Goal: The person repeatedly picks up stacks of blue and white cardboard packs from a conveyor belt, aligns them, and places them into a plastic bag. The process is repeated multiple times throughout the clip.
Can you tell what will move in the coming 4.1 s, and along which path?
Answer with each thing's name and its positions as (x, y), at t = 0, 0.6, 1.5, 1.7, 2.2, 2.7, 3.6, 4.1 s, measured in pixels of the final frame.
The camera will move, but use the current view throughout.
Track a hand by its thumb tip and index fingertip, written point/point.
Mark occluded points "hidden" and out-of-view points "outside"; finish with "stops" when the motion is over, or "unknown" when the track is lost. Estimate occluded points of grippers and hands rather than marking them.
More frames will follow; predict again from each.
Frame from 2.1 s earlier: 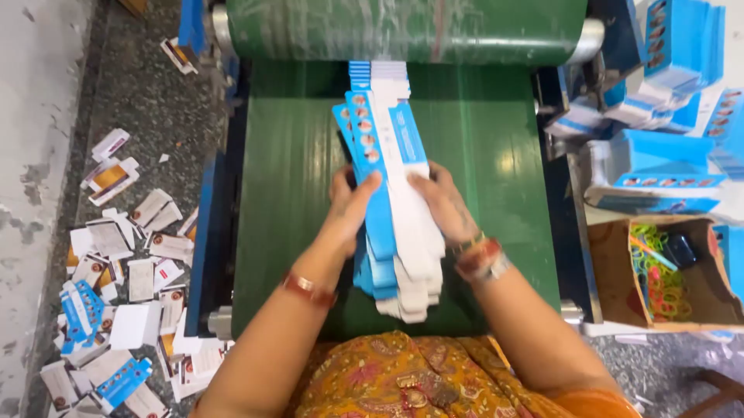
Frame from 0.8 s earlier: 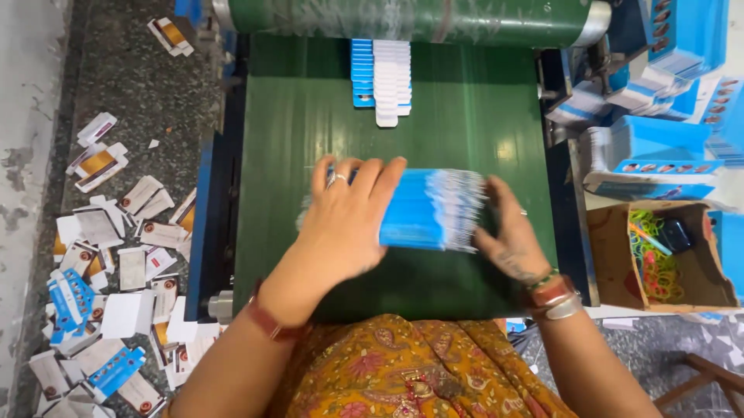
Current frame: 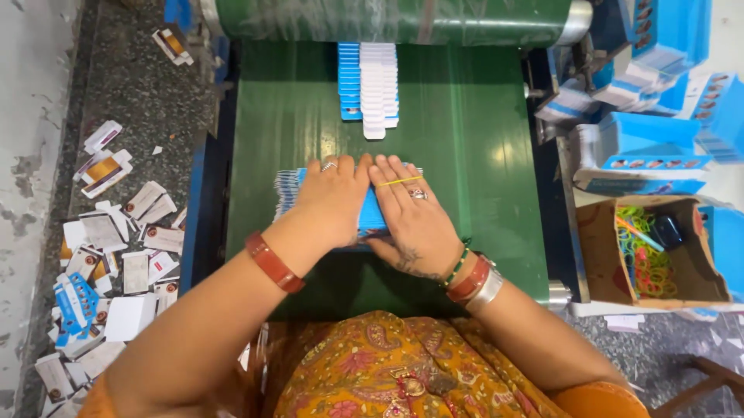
stack of blue and white cardboard packs: (349, 203) (391, 257) (333, 202) (265, 191) (265, 177) (341, 198) (387, 223) (580, 241)
yellow rubber band: (399, 181) hidden hidden (367, 287) (421, 246) hidden hidden hidden
left hand: (354, 231)/(364, 153) (349, 265)/(385, 245) (379, 276)/(341, 203) (323, 229)/(322, 189) (281, 228)/(309, 196) (367, 246)/(337, 173) (345, 283)/(299, 205) (404, 302)/(387, 215)
right hand: (370, 240)/(376, 168) (505, 248)/(450, 217) (416, 395)/(372, 265) (395, 353)/(368, 292) (442, 264)/(424, 234) (487, 241)/(486, 213) (404, 274)/(421, 182) (544, 303)/(618, 249)

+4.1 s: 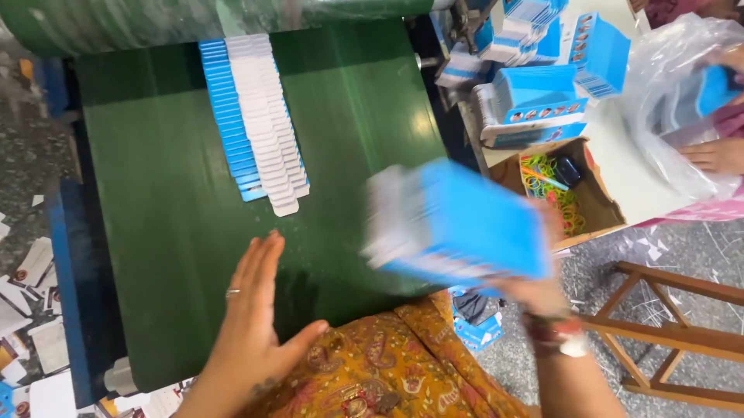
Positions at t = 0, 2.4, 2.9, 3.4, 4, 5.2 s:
stack of blue and white cardboard packs: (459, 226) (599, 240) (599, 240) (599, 240) (599, 240) hidden
stack of blue and white cardboard packs: (256, 122) (256, 122) (256, 122) (256, 122) (256, 122) (256, 146)
left hand: (323, 325)/(275, 242) (170, 60)/outside (90, 72)/(82, 6) (531, 289)/(481, 196) (321, 305)/(316, 297) (233, 158)/(240, 141)

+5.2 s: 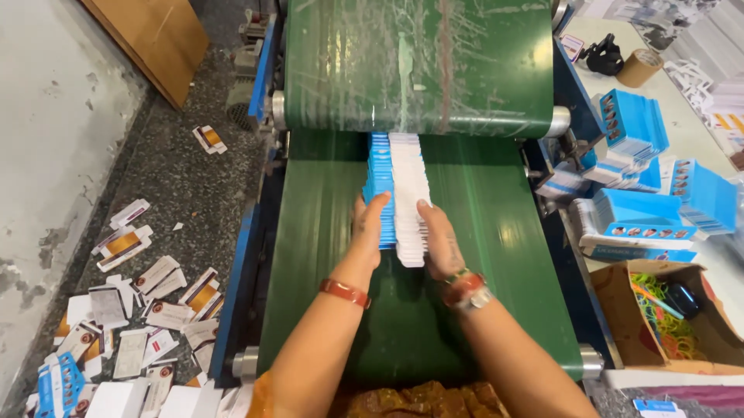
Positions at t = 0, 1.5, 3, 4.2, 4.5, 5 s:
stack of blue and white cardboard packs: (396, 200) (401, 219) (395, 217) (417, 287) (451, 361) (421, 307)
left hand: (386, 202)/(387, 193) (385, 235)/(366, 212) (369, 194)/(357, 195) (398, 248)/(395, 236) (414, 367)/(393, 306) (406, 354)/(354, 251)
right hand: (421, 207)/(402, 209) (412, 240)/(409, 229) (429, 192)/(393, 197) (431, 285)/(427, 274) (447, 340)/(419, 318) (399, 354)/(416, 276)

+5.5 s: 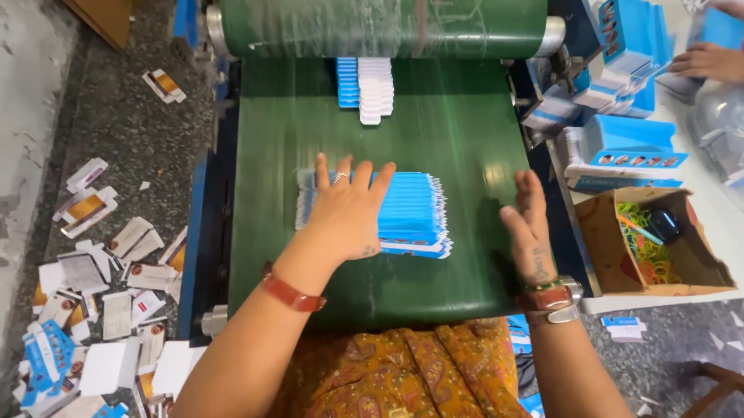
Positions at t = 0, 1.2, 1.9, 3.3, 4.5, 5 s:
stack of blue and white cardboard packs: (374, 214) (396, 248) (421, 266) (376, 232) (447, 267) (583, 230)
left hand: (370, 240)/(391, 162) (350, 276)/(390, 249) (387, 325)/(349, 238) (387, 270)/(380, 185) (410, 307)/(377, 221) (413, 257)/(380, 203)
right hand: (502, 211)/(524, 170) (458, 212)/(409, 217) (617, 304)/(513, 224) (465, 270)/(485, 201) (474, 308)/(497, 235) unknown

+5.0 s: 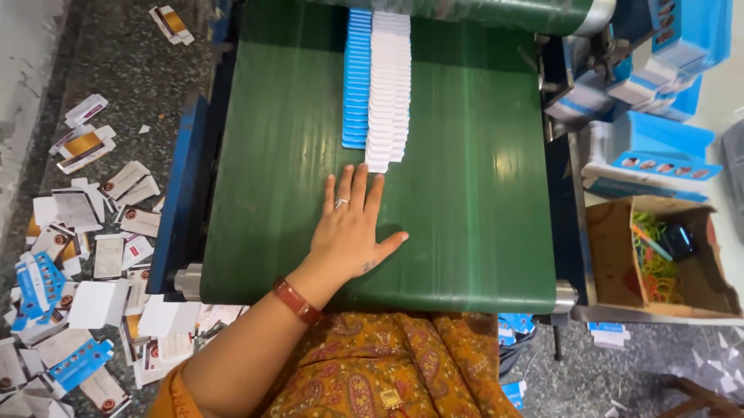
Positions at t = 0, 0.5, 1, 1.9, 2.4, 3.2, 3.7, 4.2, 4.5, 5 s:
stack of blue and white cardboard packs: (589, 229) (743, 207) (743, 207) hidden hidden hidden hidden hidden hidden hidden
green rubber band: hidden hidden hidden (495, 170) (495, 170) (428, 238) (372, 295) (368, 302) (328, 292) (350, 260)
left hand: (402, 236)/(375, 174) (399, 243)/(372, 182) (397, 247)/(371, 189) (394, 255)/(374, 201) (399, 260)/(380, 210) (393, 284)/(382, 231) (384, 285)/(377, 278) (382, 298)/(377, 298) (321, 253)/(321, 254) (372, 269)/(360, 251)

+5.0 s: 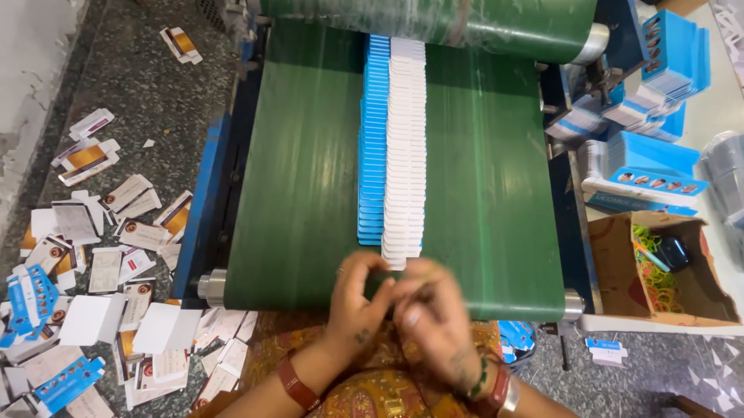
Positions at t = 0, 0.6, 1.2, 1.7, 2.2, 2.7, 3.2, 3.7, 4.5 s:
stack of blue and white cardboard packs: (392, 149) (402, 120) (398, 112) (402, 121) (399, 122) (394, 124) (396, 127) (403, 129) (408, 117)
left hand: (394, 286)/(381, 268) (398, 135)/(398, 127) (388, 132)/(361, 107) (387, 138)/(362, 113) (386, 144)/(360, 119) (385, 151)/(358, 126) (384, 155)/(358, 130) (372, 122)/(376, 121) (393, 58)/(394, 70)
right hand: (411, 312)/(412, 267) (433, 134)/(405, 135) (423, 138)/(419, 127) (422, 142)/(421, 131) (420, 148)/(419, 136) (419, 154)/(418, 141) (420, 160)/(419, 146) (456, 137)/(413, 143) (425, 66)/(408, 73)

